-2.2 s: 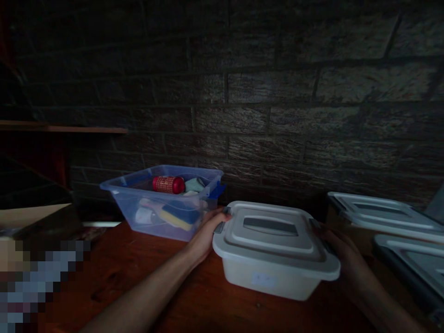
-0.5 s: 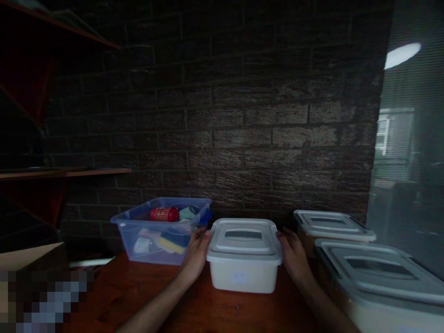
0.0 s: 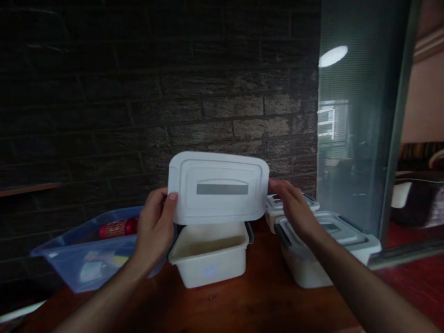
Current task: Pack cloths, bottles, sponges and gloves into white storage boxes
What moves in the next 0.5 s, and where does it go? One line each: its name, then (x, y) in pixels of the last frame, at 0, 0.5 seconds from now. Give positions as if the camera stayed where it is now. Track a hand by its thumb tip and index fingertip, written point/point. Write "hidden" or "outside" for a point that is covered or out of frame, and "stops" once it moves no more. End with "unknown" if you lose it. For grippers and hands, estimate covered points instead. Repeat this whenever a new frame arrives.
white box lid with grey handle: (219, 189) (322, 207)
left hand: (177, 195)/(180, 193) (281, 209)/(289, 204)
right hand: (274, 183)/(264, 182) (370, 205)/(362, 206)

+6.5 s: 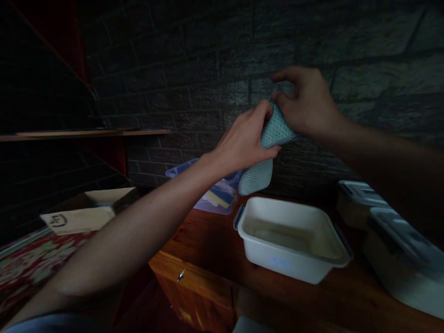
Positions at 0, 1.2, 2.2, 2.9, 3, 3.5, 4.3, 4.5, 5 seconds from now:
teal cleaning cloth: (267, 148) (290, 181) (288, 170) (288, 170) (289, 170) (296, 176) (284, 165) (287, 170) (288, 171)
left hand: (278, 142)/(275, 122) (264, 149)/(262, 155) (249, 136)/(248, 140) (250, 135)/(248, 137) (249, 132)/(248, 138) (248, 131)/(248, 143) (243, 132)/(243, 135) stops
right hand: (276, 92)/(272, 84) (342, 139)/(335, 152) (355, 133)/(348, 148) (367, 129)/(359, 148) (367, 130)/(360, 147) (368, 128)/(363, 144) (359, 129)/(351, 149) (361, 129)/(349, 143) (363, 130)/(351, 144)

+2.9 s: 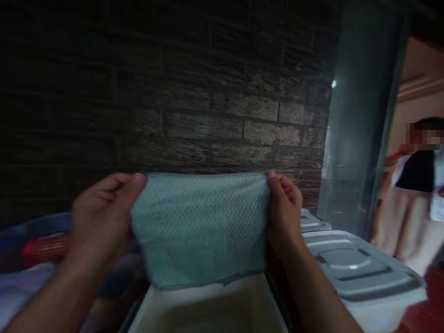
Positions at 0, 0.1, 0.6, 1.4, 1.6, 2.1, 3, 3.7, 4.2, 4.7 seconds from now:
teal cleaning cloth: (205, 229) (206, 229) (214, 237) (200, 222) (205, 229) (206, 230) (207, 224) (214, 225) (208, 224) (203, 221)
left hand: (146, 182)/(144, 184) (144, 179)/(143, 186) (136, 179)/(140, 196) (135, 178)/(137, 180) (134, 178)/(138, 183) (131, 177)/(134, 185) (132, 178)/(136, 186) (151, 185)/(153, 199) (141, 182)/(135, 207) (142, 182)/(141, 196)
right hand: (270, 174)/(269, 191) (271, 175)/(270, 190) (271, 174)/(272, 187) (266, 175)/(264, 192) (266, 175)/(262, 186) (268, 175)/(264, 186) (266, 175)/(263, 191) (259, 180)/(260, 185) (259, 180)/(257, 191) (256, 184)/(254, 187)

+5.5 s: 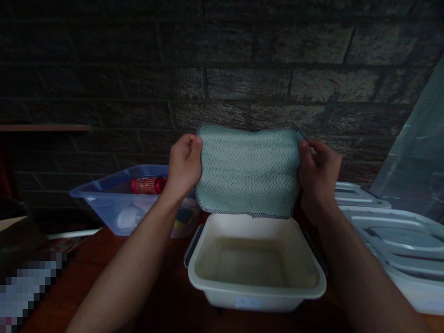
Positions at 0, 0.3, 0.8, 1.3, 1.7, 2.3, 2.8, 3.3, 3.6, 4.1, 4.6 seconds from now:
teal cleaning cloth: (249, 172) (252, 173) (254, 169) (257, 171) (250, 170) (259, 177) (258, 218) (240, 215) (247, 199) (263, 198) (257, 184)
left hand: (201, 138)/(203, 148) (204, 136)/(204, 145) (199, 132)/(201, 143) (201, 131)/(202, 143) (197, 132)/(198, 144) (199, 138)/(202, 147) (251, 159)/(262, 168) (233, 154)/(239, 161) (209, 136)/(213, 147) (210, 139)/(219, 144) (202, 135)/(205, 142)
right hand: (304, 141)/(299, 146) (314, 138)/(302, 145) (319, 136)/(311, 151) (318, 137)/(314, 155) (320, 136)/(319, 157) (314, 140)/(316, 157) (258, 185)/(245, 188) (261, 194)/(254, 185) (278, 164)/(275, 179) (319, 132)/(309, 143) (322, 136)/(316, 162)

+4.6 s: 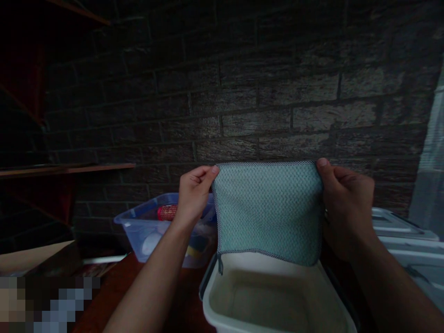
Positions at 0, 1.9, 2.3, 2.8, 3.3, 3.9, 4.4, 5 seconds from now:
teal cleaning cloth: (268, 211) (267, 223) (261, 221) (265, 204) (266, 199) (265, 194) (267, 240) (267, 233)
left hand: (219, 170)/(221, 175) (220, 174)/(222, 178) (218, 182)/(220, 165) (228, 183)/(226, 169) (221, 179)/(221, 171) (219, 175)/(219, 178) (258, 204)/(265, 217) (258, 202)/(253, 188)
right hand: (322, 165)/(323, 188) (294, 181)/(291, 187) (293, 181)/(294, 188) (302, 176)/(308, 160) (315, 167)/(307, 171) (302, 180)/(310, 187) (267, 194)/(266, 213) (273, 194)/(272, 208)

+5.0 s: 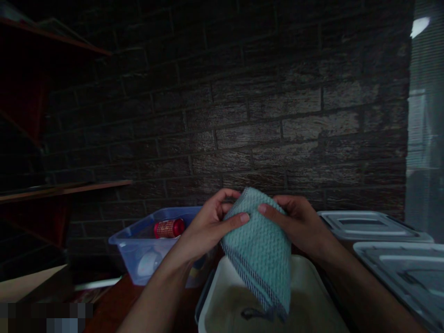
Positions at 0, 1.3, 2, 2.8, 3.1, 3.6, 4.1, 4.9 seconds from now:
teal cleaning cloth: (259, 248) (261, 274) (269, 276) (264, 265) (264, 263) (268, 262) (278, 234) (281, 231)
left hand: (250, 217)/(245, 202) (261, 223)/(262, 227) (261, 218)/(259, 218) (266, 218)/(260, 217) (265, 219)/(258, 212) (271, 224)/(263, 217) (268, 225)/(258, 217) (262, 215)/(259, 226)
right hand: (263, 207)/(264, 221) (265, 220)/(266, 226) (271, 219)/(271, 225) (273, 215)/(273, 218) (273, 214)/(274, 215) (274, 210)/(267, 214) (296, 188)/(295, 191) (305, 187)/(301, 190)

